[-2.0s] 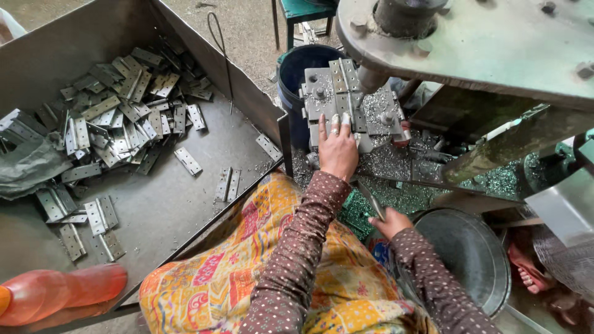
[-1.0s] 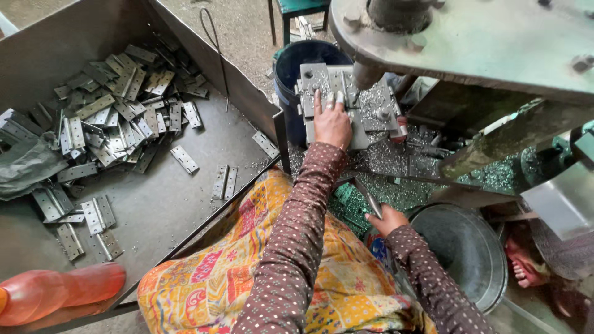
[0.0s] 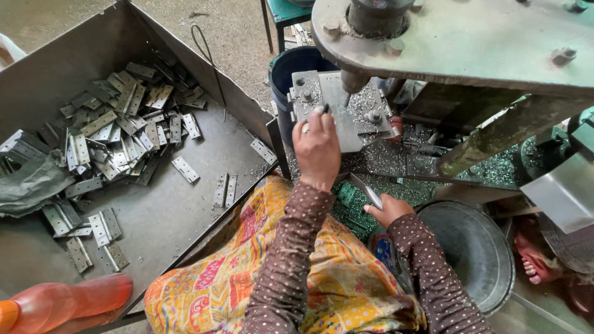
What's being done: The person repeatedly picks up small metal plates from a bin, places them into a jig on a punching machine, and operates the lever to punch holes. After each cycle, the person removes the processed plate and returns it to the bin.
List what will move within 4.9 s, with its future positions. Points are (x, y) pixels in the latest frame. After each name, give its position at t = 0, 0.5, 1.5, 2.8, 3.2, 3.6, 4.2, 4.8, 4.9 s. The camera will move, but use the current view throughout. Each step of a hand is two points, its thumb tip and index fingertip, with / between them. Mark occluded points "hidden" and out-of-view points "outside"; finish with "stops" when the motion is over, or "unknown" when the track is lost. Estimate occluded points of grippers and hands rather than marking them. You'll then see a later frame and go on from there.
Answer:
steel hinge plate: (321, 112) (339, 132) (341, 116) (340, 101) (339, 91) stops
steel hinge plate: (225, 191) (225, 191) (225, 191) (225, 191) (225, 191) (213, 199) (198, 209) (188, 199) (201, 184)
left hand: (328, 125)/(327, 117) (343, 154)/(334, 140) (342, 137)/(337, 126) (344, 130)/(339, 132) (343, 128)/(339, 121) (228, 175)/(225, 164) (193, 195)/(188, 196) (194, 197)/(184, 185) (208, 178)/(192, 164)

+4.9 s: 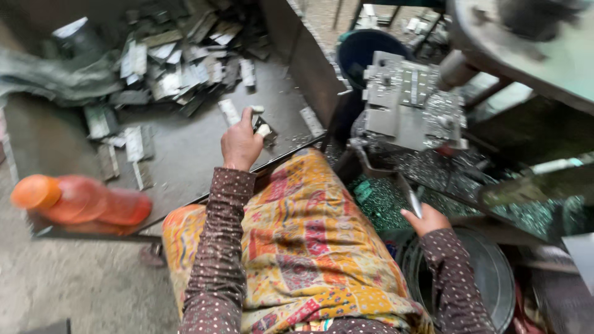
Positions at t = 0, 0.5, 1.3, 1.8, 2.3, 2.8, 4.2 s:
metal lever handle: (410, 195) (406, 195) (395, 204) (396, 207) (394, 207) (394, 208) (406, 193)
steel hinge plate: (264, 130) (423, 127) (417, 111) (418, 106) (416, 97) (419, 86) (403, 114)
left hand: (264, 128)/(254, 109) (402, 154)/(394, 131) (403, 138)/(402, 124) (407, 128)/(405, 119) (405, 123)/(399, 121) (409, 115)/(404, 114) (408, 130)/(409, 118)
right hand: (404, 212)/(416, 214) (398, 212)/(414, 217) (388, 219)/(398, 224) (388, 219)/(401, 223) (388, 219)/(402, 223) (389, 220)/(403, 221) (400, 206)/(415, 214)

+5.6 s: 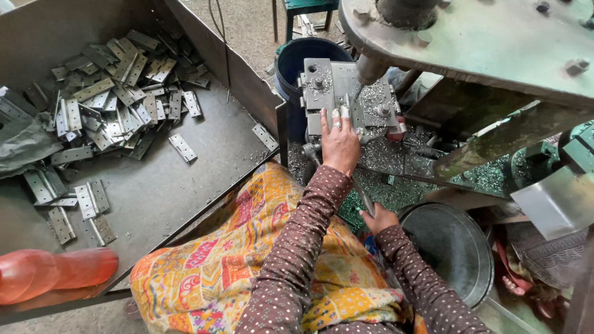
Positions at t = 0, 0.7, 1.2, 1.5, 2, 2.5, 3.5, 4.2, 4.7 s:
metal lever handle: (365, 198) (366, 198) (365, 201) (365, 198) (367, 201) (372, 189) (375, 188) (368, 193) (364, 200)
steel hinge plate: (347, 111) (347, 105) (347, 107) (348, 96) (348, 93) (344, 90) (344, 90) (344, 90) (343, 84)
steel hinge plate: (182, 148) (182, 148) (182, 148) (182, 148) (182, 148) (182, 148) (187, 163) (346, 129) (347, 119)
left hand: (350, 136)/(344, 124) (349, 136)/(345, 132) (349, 139)/(346, 138) (351, 124)/(345, 123) (350, 125)/(346, 129) (243, 151)/(233, 136) (184, 168)/(166, 162) (351, 147)/(337, 125) (348, 139)/(343, 121)
right hand: (359, 215)/(372, 215) (362, 213)/(376, 214) (361, 215)/(375, 215) (365, 213)/(378, 214) (365, 216)/(380, 216) (372, 209)/(387, 210) (376, 209)/(389, 211) (364, 209)/(380, 207) (361, 216)/(375, 220)

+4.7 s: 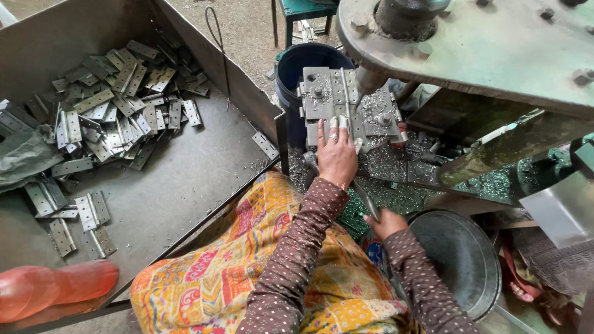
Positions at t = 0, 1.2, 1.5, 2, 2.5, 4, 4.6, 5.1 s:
steel hinge plate: (349, 122) (350, 101) (348, 91) (349, 113) (358, 130) (349, 107) (347, 99) (352, 86)
left hand: (350, 142)/(345, 124) (350, 130)/(344, 132) (351, 121)/(346, 126) (353, 143)/(346, 143) (364, 146)/(360, 140) (351, 130)/(347, 117) (347, 128)/(343, 124) (354, 121)/(349, 118)
right hand: (364, 218)/(379, 221) (362, 221)/(377, 220) (369, 218)/(384, 217) (370, 209)/(387, 212) (366, 210)/(383, 210) (365, 218)/(378, 217) stops

